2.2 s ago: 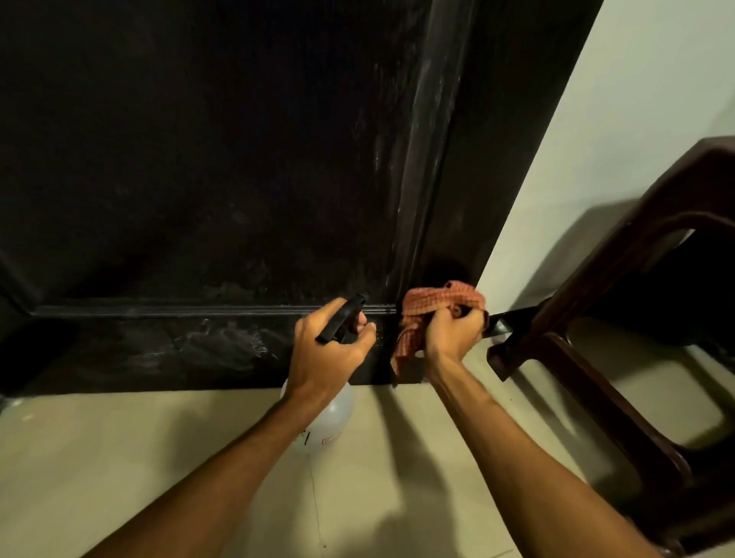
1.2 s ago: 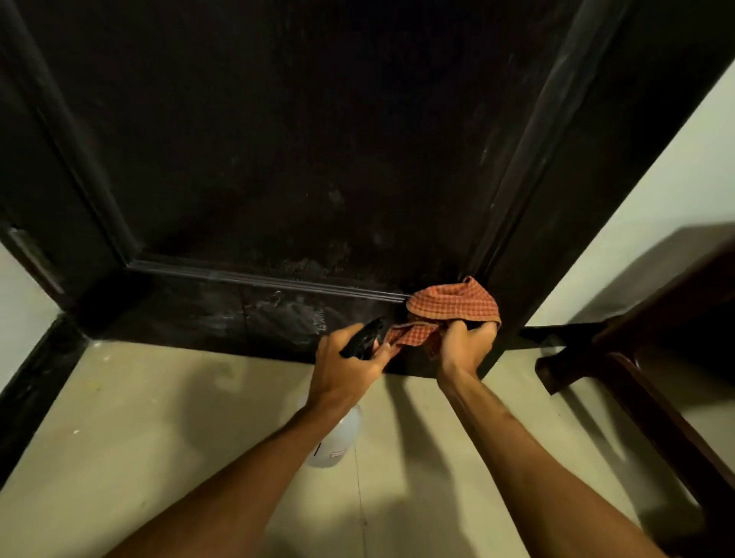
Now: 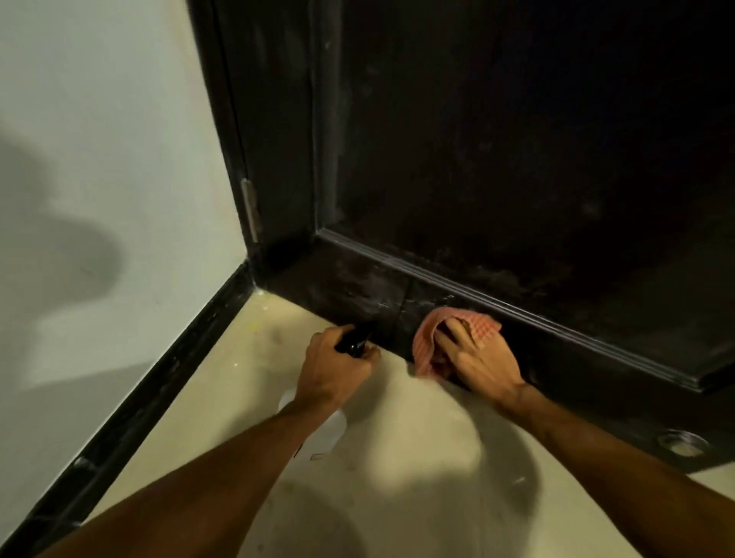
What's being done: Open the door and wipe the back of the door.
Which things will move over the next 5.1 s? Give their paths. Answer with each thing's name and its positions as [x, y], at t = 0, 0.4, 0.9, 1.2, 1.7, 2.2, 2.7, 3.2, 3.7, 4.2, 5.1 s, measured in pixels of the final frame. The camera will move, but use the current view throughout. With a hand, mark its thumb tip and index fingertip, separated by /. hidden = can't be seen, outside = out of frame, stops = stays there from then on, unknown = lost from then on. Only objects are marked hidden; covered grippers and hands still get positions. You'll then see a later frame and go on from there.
translucent spray bottle with black trigger: [319, 416] [287, 404] [249, 399] [261, 381] [316, 410] [381, 428] [427, 446] [457, 461] [502, 475] [515, 473] [417, 459]
orange checkered cloth: [448, 334] [351, 305] [279, 278] [321, 283] [385, 305] [475, 392] [535, 410] [601, 442] [634, 467] [687, 429] [535, 401]
left hand: [379, 348]/[366, 341] [329, 329]/[323, 320] [287, 319]/[282, 312] [301, 302]/[290, 294] [371, 332]/[344, 315] [438, 356]/[426, 345] [482, 380]/[480, 372] [519, 390]/[514, 387] [576, 415]/[560, 393] [596, 419]/[579, 408] [472, 395]/[474, 390]
right hand: [449, 354]/[441, 329] [377, 316]/[360, 295] [308, 305]/[293, 281] [354, 292]/[332, 270] [420, 337]/[394, 310] [514, 411]/[484, 383] [580, 424]/[553, 399] [625, 456]/[618, 427] [651, 472]/[648, 456] [695, 442]/[729, 422] unknown

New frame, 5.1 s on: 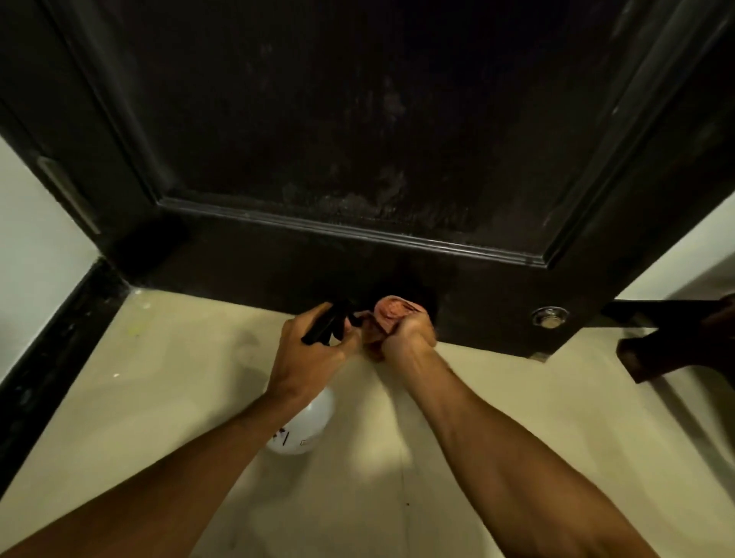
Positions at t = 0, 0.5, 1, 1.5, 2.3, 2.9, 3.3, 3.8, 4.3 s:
translucent spray bottle with black trigger: [304, 405] [248, 396] [237, 382] [250, 368] [129, 380] [81, 391] [66, 376] [45, 356] [13, 283]
orange checkered cloth: [426, 321] [371, 327] [375, 313] [400, 267] [236, 238] [121, 259] [82, 247] [177, 256] [94, 71]
left hand: [353, 329]/[352, 324] [296, 316]/[292, 308] [285, 303]/[279, 299] [302, 284]/[292, 283] [170, 290]/[159, 288] [107, 301]/[96, 295] [80, 276]/[79, 274] [70, 252]/[60, 255] [31, 146]/[9, 143]

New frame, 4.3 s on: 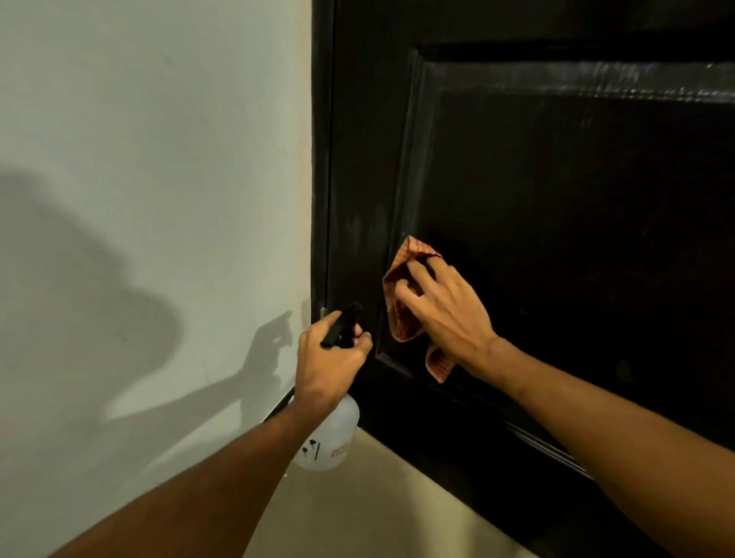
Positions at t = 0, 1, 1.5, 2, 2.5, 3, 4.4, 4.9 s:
translucent spray bottle with black trigger: [328, 416] [317, 395] [330, 384] [332, 399] [403, 435] [446, 459] [724, 507] outside
orange checkered cloth: [410, 295] [384, 285] [403, 302] [416, 362] [475, 396] [527, 421] outside outside
left hand: [367, 333]/[360, 332] [353, 316]/[345, 317] [364, 302]/[355, 311] [369, 318]/[360, 323] [449, 356]/[441, 360] [498, 382]/[490, 386] outside outside
right hand: [425, 303]/[409, 282] [399, 271]/[394, 252] [414, 320]/[408, 293] [441, 372]/[406, 347] [524, 422]/[475, 376] [601, 469]/[547, 399] outside outside

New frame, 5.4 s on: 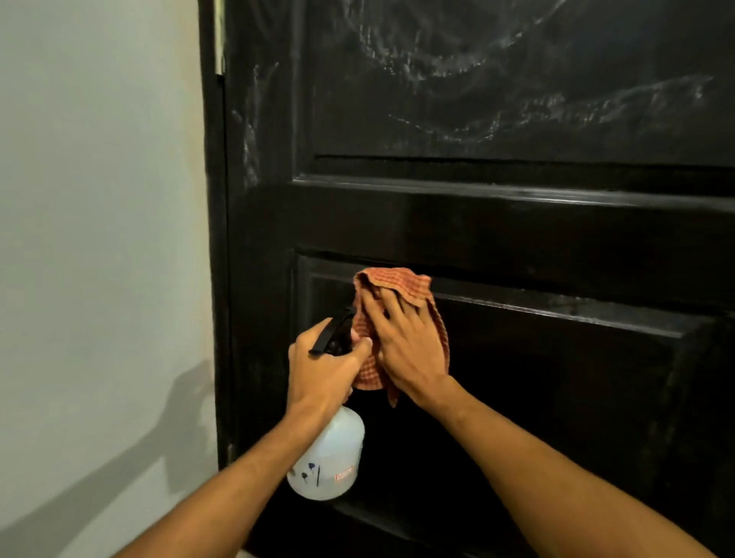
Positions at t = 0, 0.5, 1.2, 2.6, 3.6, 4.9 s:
translucent spray bottle with black trigger: [328, 437] [319, 423] [562, 434] [570, 557] outside outside
orange checkered cloth: [393, 316] [391, 320] [631, 327] [638, 459] outside [460, 539]
left hand: [365, 337]/[358, 345] [361, 328]/[352, 334] [608, 342]/[603, 346] [630, 466]/[616, 473] outside [359, 542]/[354, 542]
right hand: [374, 335]/[372, 294] [413, 336]/[385, 294] [641, 312]/[633, 309] [648, 460]/[646, 438] outside outside/[449, 557]

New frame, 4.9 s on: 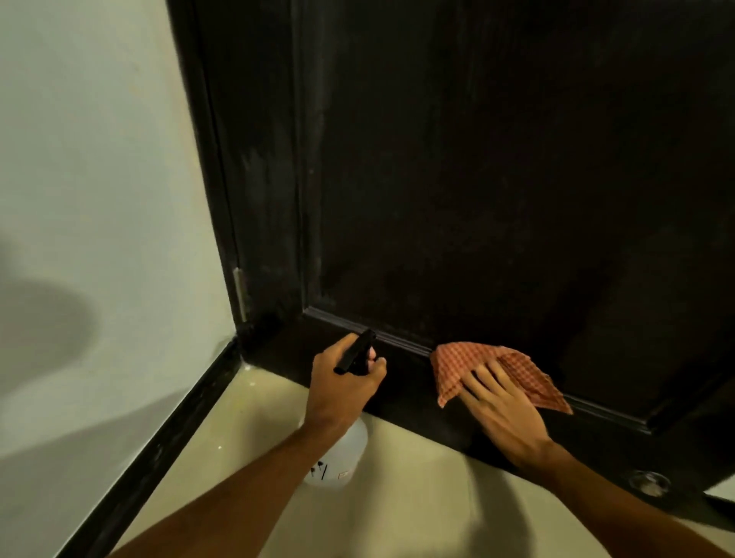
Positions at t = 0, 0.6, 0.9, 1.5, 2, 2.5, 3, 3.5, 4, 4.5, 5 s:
translucent spray bottle with black trigger: [338, 437] [260, 408] [257, 404] [234, 423] [212, 386] [150, 247] [104, 78] [160, 55] [247, 52] [606, 88] outside
orange checkered cloth: [488, 370] [375, 272] [312, 217] [320, 317] [286, 297] [238, 82] outside outside outside outside outside
left hand: [380, 360]/[375, 359] [294, 327]/[287, 317] [284, 322]/[264, 313] [266, 340]/[259, 338] [236, 297]/[227, 299] [178, 137]/[163, 139] outside outside outside outside outside

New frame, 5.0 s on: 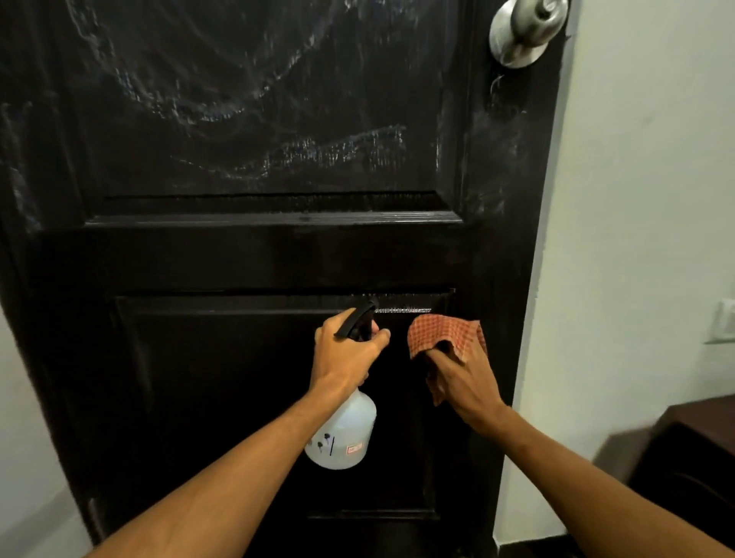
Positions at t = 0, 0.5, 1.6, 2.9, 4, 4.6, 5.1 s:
translucent spray bottle with black trigger: [343, 414] [301, 399] [289, 401] [358, 338] [210, 436] [60, 486] outside
orange checkered cloth: [444, 341] [365, 304] [402, 314] [509, 207] [296, 322] [152, 377] [104, 361]
left hand: [384, 330]/[375, 335] [335, 310]/[327, 319] [326, 317]/[318, 323] [393, 260]/[386, 265] [233, 357]/[226, 362] [85, 395]/[75, 396] [23, 364]/[10, 367]
right hand: [432, 370]/[425, 337] [353, 330]/[340, 305] [394, 343]/[379, 313] [491, 227]/[490, 216] [273, 349]/[267, 319] [160, 402]/[134, 392] [102, 388]/[59, 370]

